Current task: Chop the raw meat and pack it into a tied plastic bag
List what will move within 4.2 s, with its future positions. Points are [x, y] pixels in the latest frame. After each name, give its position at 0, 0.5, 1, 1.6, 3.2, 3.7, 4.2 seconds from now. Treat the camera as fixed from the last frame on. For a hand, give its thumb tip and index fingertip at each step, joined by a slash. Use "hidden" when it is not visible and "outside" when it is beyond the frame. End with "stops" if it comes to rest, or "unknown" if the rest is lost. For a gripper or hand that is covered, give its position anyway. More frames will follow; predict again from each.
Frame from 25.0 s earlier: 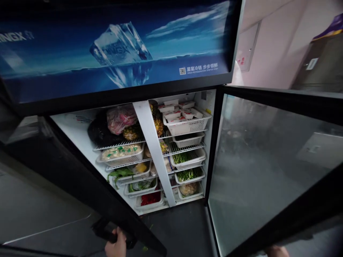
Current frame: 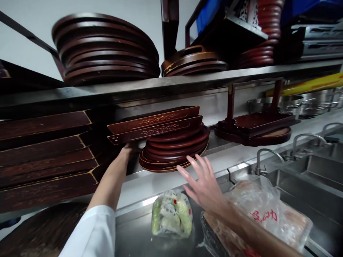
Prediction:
crumpled clear plastic bag: hidden hidden hidden [129, 161] [81, 187] [80, 187] [76, 191]
right hand: [186, 186]/[178, 170] [192, 159]/[176, 156] [179, 168]/[164, 157] [176, 163]/[160, 155] unknown

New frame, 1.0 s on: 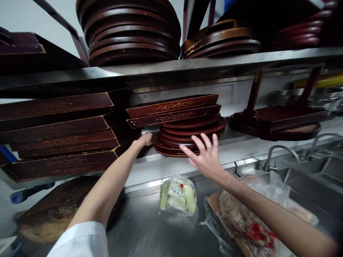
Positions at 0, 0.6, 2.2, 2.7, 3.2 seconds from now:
crumpled clear plastic bag: hidden [144, 144] [105, 162] [104, 162] [102, 165]
left hand: [152, 141]/[154, 138] [138, 153]/[141, 154] [100, 159]/[99, 147] [102, 158]/[101, 147] [99, 158]/[97, 146]

